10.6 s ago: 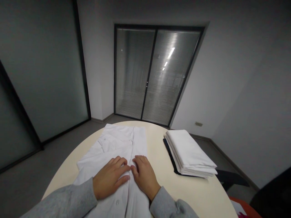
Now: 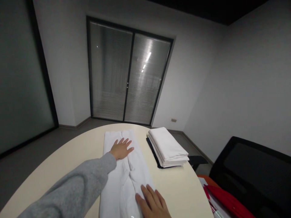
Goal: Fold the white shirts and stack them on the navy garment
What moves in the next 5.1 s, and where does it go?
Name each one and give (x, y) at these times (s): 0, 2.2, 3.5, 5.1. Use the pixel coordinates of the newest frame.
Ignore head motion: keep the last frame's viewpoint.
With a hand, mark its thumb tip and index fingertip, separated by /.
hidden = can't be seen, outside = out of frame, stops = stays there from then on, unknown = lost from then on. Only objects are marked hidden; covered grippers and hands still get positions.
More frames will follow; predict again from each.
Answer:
left hand: (133, 148)/(131, 141) (123, 139)/(122, 140) (138, 171)/(140, 159) (112, 135)/(109, 136)
right hand: (139, 207)/(137, 195) outside/(134, 197) outside/(137, 191) unknown

